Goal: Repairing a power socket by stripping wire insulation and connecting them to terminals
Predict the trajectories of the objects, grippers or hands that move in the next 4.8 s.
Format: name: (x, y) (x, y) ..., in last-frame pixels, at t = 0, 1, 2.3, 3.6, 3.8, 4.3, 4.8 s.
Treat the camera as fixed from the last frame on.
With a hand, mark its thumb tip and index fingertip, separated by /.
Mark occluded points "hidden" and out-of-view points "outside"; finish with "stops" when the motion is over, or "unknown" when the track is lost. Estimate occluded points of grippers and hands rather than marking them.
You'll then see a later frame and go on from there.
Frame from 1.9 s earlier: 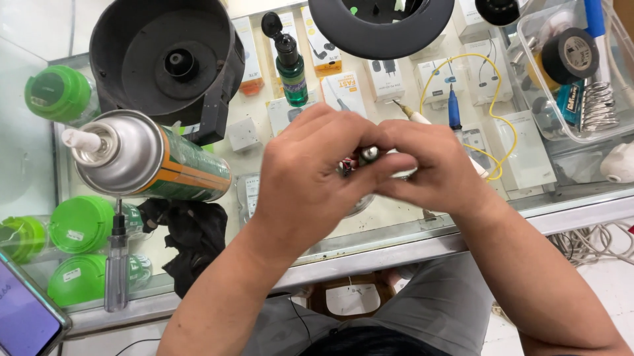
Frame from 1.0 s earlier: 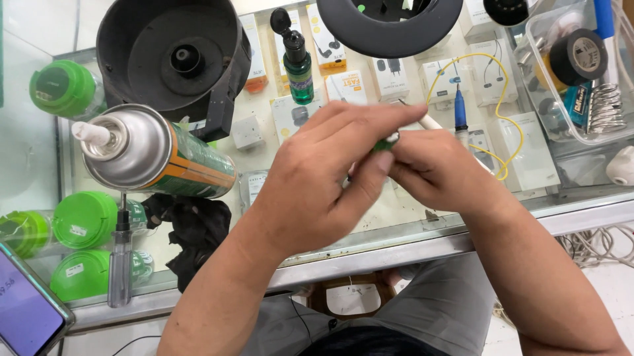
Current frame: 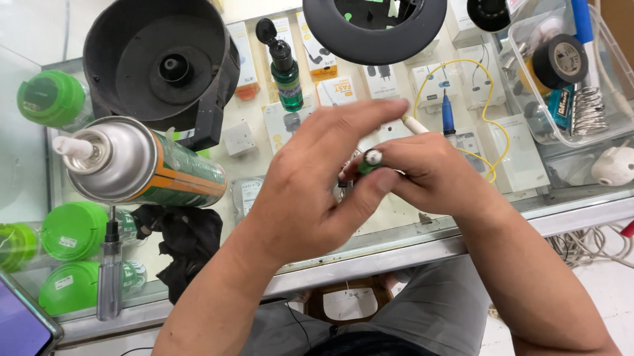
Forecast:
green-handled screwdriver: (369, 163) (361, 166) hidden (382, 140) (359, 144) (386, 141) hidden
left hand: (386, 168)/(397, 110) (398, 172)/(387, 142) (373, 157)/(403, 121) (392, 149)/(405, 138) (330, 126)/(406, 118) (384, 145)/(404, 135) (379, 145)/(388, 142)
right hand: (370, 174)/(358, 174) (379, 180)/(370, 174) (371, 172)/(365, 167) (359, 182)/(357, 168) stops

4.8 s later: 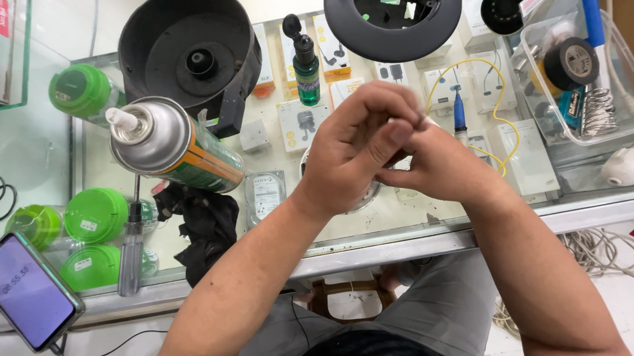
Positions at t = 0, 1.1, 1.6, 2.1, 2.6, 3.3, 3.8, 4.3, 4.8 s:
green-handled screwdriver: hidden (294, 153) (316, 142) (312, 142) (316, 141) (321, 139) (323, 132) (324, 137) (321, 142)
left hand: (402, 125)/(411, 122) (349, 164)/(359, 163) (366, 160)/(364, 158) (356, 160)/(360, 156) (356, 169)/(368, 163) (362, 162)/(373, 168) (359, 167)/(365, 172) (367, 165)/(371, 170) (358, 161)/(376, 162)

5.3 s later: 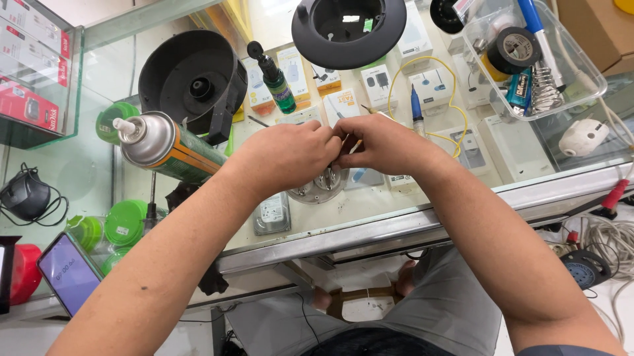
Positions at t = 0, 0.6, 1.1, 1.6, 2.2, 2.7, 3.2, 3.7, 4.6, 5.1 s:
green-handled screwdriver: (279, 133) (278, 136) (277, 136) (276, 135) (299, 139) (272, 134) (272, 132) (269, 132) stops
small black terminal block with red wires: hidden hidden hidden hidden (322, 144) (305, 135) (301, 135) (302, 139) stops
left hand: (315, 148)/(321, 151) (316, 154)/(325, 152) (313, 155)/(326, 151) (317, 157)/(322, 150) (314, 140)/(315, 133) (295, 129)/(298, 127) (292, 127)/(295, 126) (293, 128)/(297, 126) (297, 135)/(300, 132) (292, 134)/(295, 130)
right hand: (338, 166)/(333, 151) (338, 166)/(334, 150) (337, 166)/(333, 151) (335, 167)/(332, 150) (329, 148)/(325, 135) (340, 122)/(329, 119) (337, 130)/(328, 131) (316, 141)/(308, 132) (310, 144)/(302, 139) (324, 131)/(317, 122)

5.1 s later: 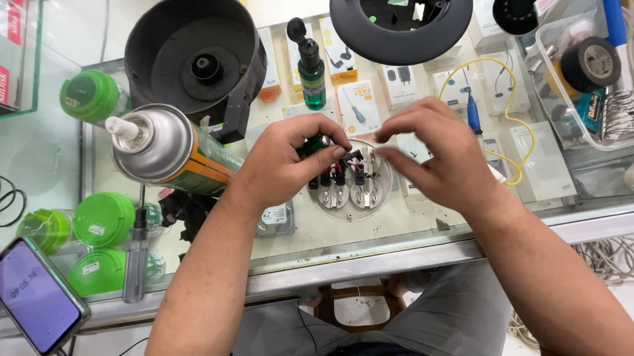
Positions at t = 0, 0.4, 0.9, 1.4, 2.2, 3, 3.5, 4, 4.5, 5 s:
left hand: (344, 147)/(348, 143) (335, 147)/(338, 147) (338, 151)/(341, 149) (338, 150)/(343, 148) (341, 152)/(344, 150) (339, 150)/(338, 149) (340, 149)/(335, 147) (344, 146)/(339, 145) (339, 145)/(337, 145) (341, 149)/(333, 148)
right hand: (379, 145)/(376, 134) (390, 141)/(383, 133) (370, 141)/(364, 139) (381, 132)/(374, 135) (370, 162)/(360, 149) (359, 168)/(359, 159) (359, 161)/(350, 144) (363, 161)/(356, 144) stops

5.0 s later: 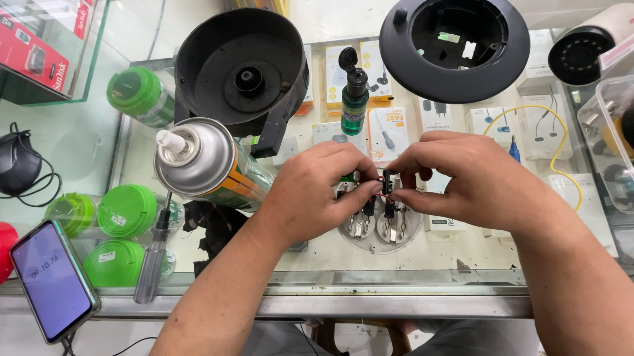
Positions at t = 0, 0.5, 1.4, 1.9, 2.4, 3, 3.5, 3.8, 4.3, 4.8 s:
green-handled screwdriver: (347, 178) (346, 174) (347, 177) (346, 178) (344, 176) (343, 170) (341, 169) (339, 167) (337, 156) (425, 161)
left hand: (378, 184)/(369, 182) (377, 178)/(368, 175) (373, 180)/(373, 180) (375, 181)/(370, 181) (374, 178)/(386, 164) (374, 174)/(374, 157) (366, 171)/(370, 168) (367, 168)/(374, 162) (338, 156)/(371, 144) (434, 150)/(467, 122)
right hand: (396, 198)/(394, 178) (397, 195)/(395, 179) (395, 196)/(394, 178) (395, 197)/(393, 178) (397, 193)/(392, 177) (395, 186)/(382, 165) (394, 182)/(376, 162) (399, 176)/(374, 157) (407, 176)/(383, 153) (416, 194)/(404, 182)

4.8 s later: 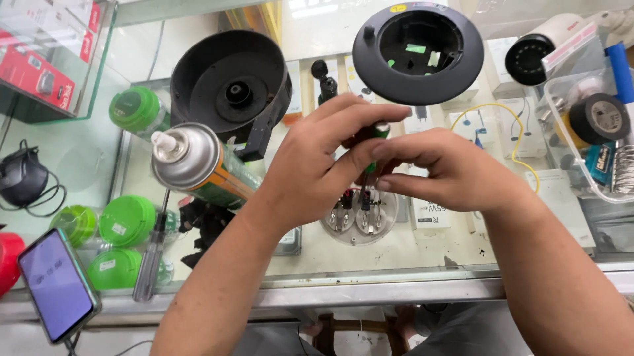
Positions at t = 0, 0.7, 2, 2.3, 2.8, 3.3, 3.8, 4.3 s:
left hand: (380, 139)/(405, 115) (367, 148)/(392, 126) (409, 146)/(380, 177) (433, 156)/(366, 180) (360, 188)/(372, 183) (347, 175)/(372, 172) (358, 175)/(379, 168) (395, 163)/(366, 172)
right hand: (380, 183)/(369, 174) (378, 181)/(374, 178) (373, 223)/(371, 199) (390, 179)/(410, 176) (392, 195)/(402, 192) (396, 175)/(402, 192) (390, 181)/(393, 202) (398, 185)/(394, 195)

